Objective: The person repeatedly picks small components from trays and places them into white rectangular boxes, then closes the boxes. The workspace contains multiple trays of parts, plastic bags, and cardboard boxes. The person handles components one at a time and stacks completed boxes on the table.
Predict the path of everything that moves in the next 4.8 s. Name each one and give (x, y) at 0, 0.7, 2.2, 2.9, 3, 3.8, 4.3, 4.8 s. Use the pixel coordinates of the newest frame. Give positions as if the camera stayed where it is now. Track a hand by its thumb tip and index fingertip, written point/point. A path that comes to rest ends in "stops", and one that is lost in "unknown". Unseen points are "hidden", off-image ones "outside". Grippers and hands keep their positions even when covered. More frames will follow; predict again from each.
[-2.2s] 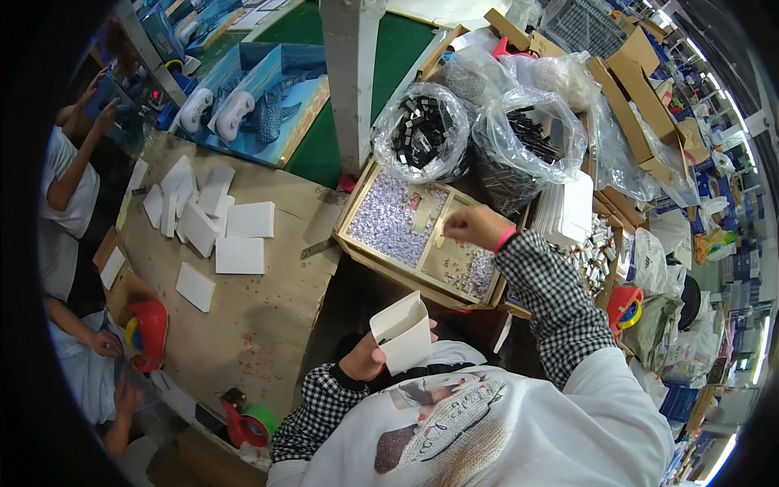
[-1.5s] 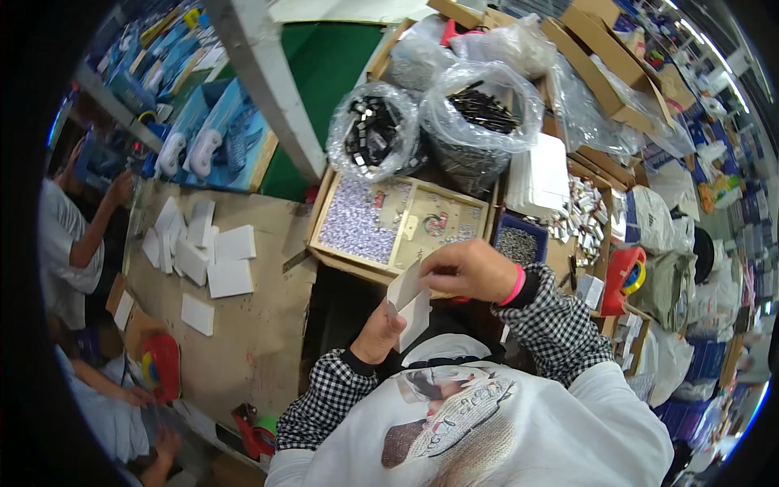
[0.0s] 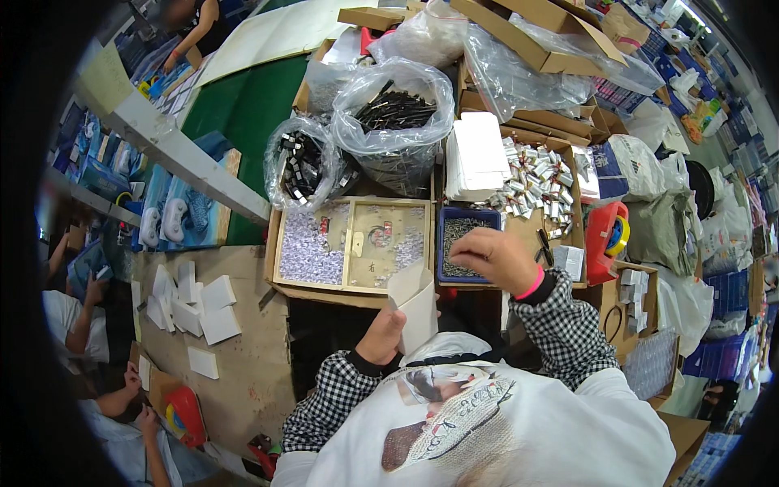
small white cardboard box: (415, 309) (396, 321) (361, 347) (382, 354) (383, 355) (416, 345) (472, 332) (502, 329)
left hand: (395, 314)/(426, 288) (392, 312)/(403, 292) (385, 327)/(373, 300) (430, 355)/(370, 294) (432, 357)/(376, 296) (412, 346)/(405, 324) (423, 320)/(424, 305) (443, 316)/(444, 301)
right hand: (459, 261)/(457, 254) (430, 305)/(431, 279) (407, 324)/(391, 310) (418, 329)/(405, 317) (418, 330)/(405, 320) (432, 337)/(426, 322) (617, 266)/(613, 265) (613, 266)/(607, 268)

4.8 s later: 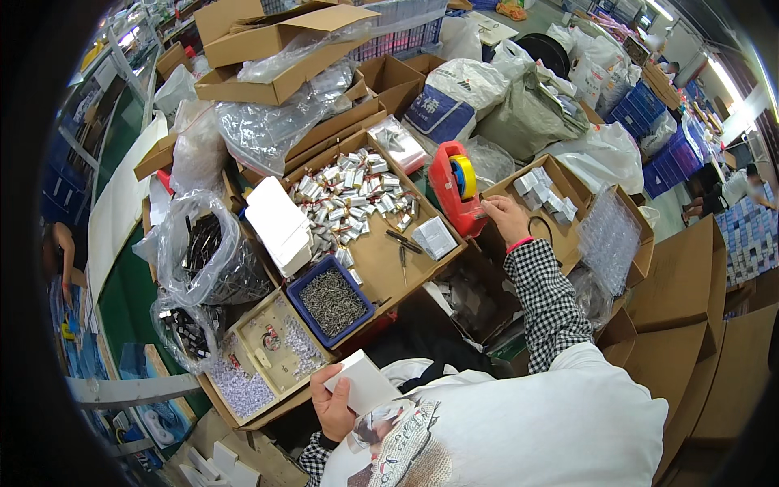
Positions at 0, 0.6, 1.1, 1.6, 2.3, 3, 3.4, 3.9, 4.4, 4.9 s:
small white cardboard box: (363, 382) (380, 376) (350, 377) (299, 421) (256, 474) (215, 486) (215, 475) outside stops
small white cardboard box: (279, 219) (279, 219) (279, 219) (279, 219) (279, 219) (279, 219) (279, 219) (287, 214) (275, 365) (305, 361)
strip of clear tape: hidden (480, 213) (432, 295) (347, 370) hidden hidden hidden hidden hidden hidden
left hand: (342, 381)/(335, 367) (357, 383)/(342, 365) (348, 370)/(335, 354) (349, 395)/(333, 373) (300, 417)/(293, 414) (225, 480)/(210, 481) (242, 464)/(231, 456) (235, 437)/(221, 430) (276, 413)/(274, 338) (338, 378)/(272, 350)
right hand: (485, 202)/(483, 206) (492, 222)/(487, 225) (439, 279)/(435, 278) (350, 372)/(354, 353) (320, 420)/(315, 402) (312, 415)/(314, 414) (312, 366)/(314, 363) (311, 210)/(327, 206) (324, 337)/(326, 344) (321, 354)/(295, 331)

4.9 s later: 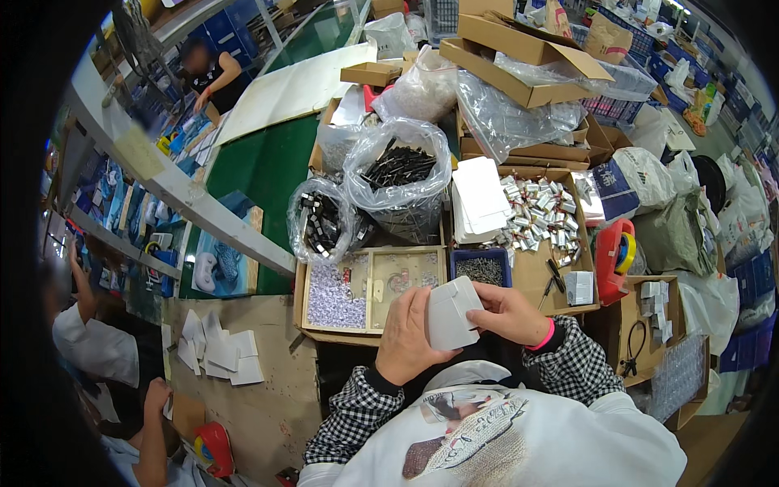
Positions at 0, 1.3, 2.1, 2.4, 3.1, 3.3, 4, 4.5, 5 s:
small white cardboard box: (453, 314) (426, 352) (420, 366) (428, 370) (413, 334) (412, 332) (431, 364) (453, 362) (464, 365)
left hand: (454, 345)/(428, 288) (414, 354)/(405, 325) (402, 345)/(405, 332) (416, 355)/(418, 342) (433, 348)/(388, 306) (434, 345)/(389, 306) (417, 356)/(411, 331) (431, 358)/(430, 330) (447, 353)/(452, 330)
right hand: (469, 316)/(455, 286) (451, 341)/(445, 320) (438, 341)/(432, 332) (439, 347)/(431, 332) (427, 322)/(419, 307) (424, 321)/(414, 307) (442, 347)/(437, 326) (462, 344)/(458, 328) (476, 342)/(472, 330)

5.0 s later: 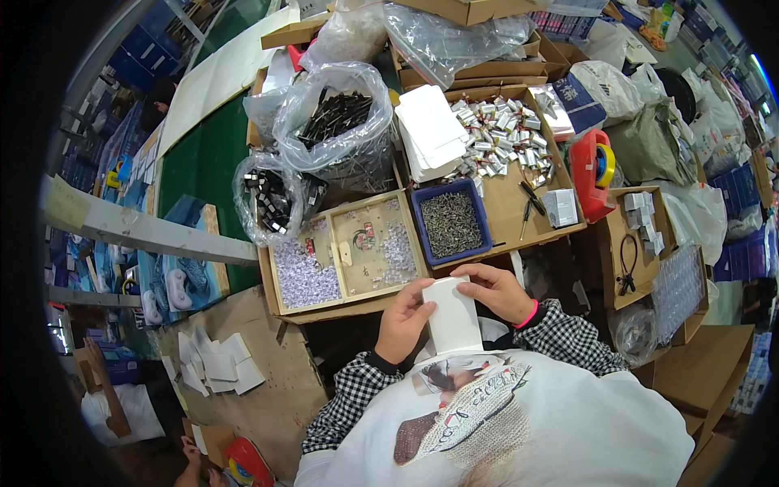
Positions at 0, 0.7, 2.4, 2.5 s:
small white cardboard box: (453, 317) (455, 308) (443, 301) (440, 302)
strip of clear tape: hidden (605, 206) (463, 256) (456, 259)
right hand: (461, 288)/(453, 275) (606, 217)/(604, 216) (486, 258)/(475, 247) (471, 265)/(460, 252)

